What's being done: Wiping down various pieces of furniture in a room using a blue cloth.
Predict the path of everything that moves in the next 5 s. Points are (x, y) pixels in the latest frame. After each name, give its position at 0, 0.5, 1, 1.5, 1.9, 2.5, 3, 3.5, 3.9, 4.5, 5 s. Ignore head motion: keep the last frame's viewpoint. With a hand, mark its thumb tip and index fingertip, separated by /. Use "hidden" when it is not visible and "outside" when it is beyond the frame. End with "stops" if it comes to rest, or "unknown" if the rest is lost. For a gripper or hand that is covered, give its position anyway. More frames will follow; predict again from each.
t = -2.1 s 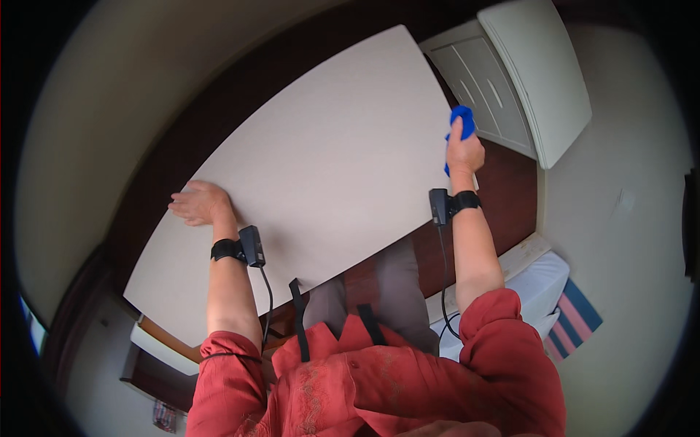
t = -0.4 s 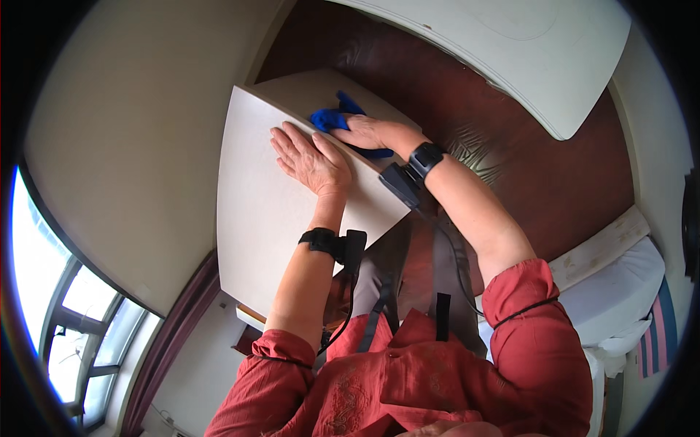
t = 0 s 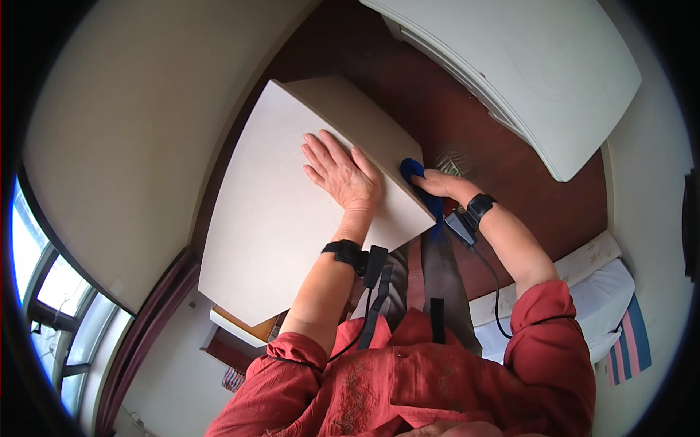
blue cloth: (416, 177) (396, 134) (370, 88) (390, 169) (358, 99) (426, 176) (370, 96) (399, 186) (394, 223) (391, 168) (430, 91)
left hand: (356, 147)/(319, 131) (402, 166)/(369, 141) (404, 174)/(372, 144) (355, 180)/(356, 146) (369, 182)/(364, 166) (370, 219)/(359, 193) (367, 197)/(361, 174) (325, 167)/(323, 153) (303, 151)/(299, 144) (315, 121)/(306, 126) (343, 140)/(344, 105)
right hand: (411, 179)/(417, 183) (388, 151)/(388, 139) (361, 96)/(366, 99) (384, 179)/(390, 161) (346, 120)/(348, 98) (409, 167)/(417, 167) (361, 96)/(364, 93) (395, 187)/(398, 178) (393, 226)/(393, 226) (397, 175)/(399, 159) (424, 108)/(414, 83)

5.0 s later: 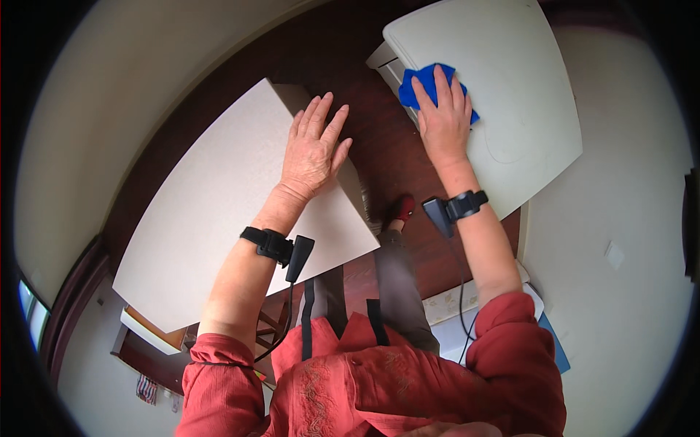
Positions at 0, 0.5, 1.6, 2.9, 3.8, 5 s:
blue cloth: (431, 91) (453, 176) (483, 255) (416, 104) (412, 140) (406, 138)
white nightstand with drawers: (492, 104) (395, 73) (434, 137) (439, 197) stops
left hand: (344, 140)/(345, 104) (249, 42)/(224, 34) (332, 156)/(312, 153) (353, 141)/(341, 155) (420, 173)/(415, 131) (419, 136)/(415, 129)
right hand: (424, 107)/(415, 82) (466, 167)/(477, 157) (491, 244)/(493, 236) (410, 107)/(420, 74) (485, 121)/(497, 101) (411, 168)/(420, 146)

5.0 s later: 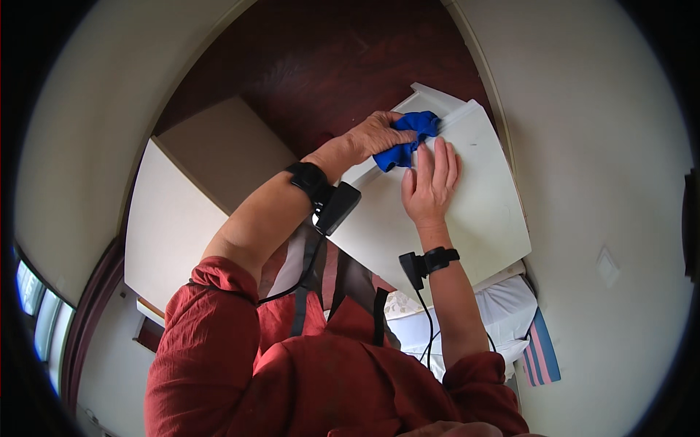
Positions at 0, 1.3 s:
blue cloth: (408, 138) (435, 120)
left hand: (421, 136)/(417, 129) (447, 125)/(439, 105)
right hand: (412, 168)/(421, 146) (433, 188)/(445, 162)

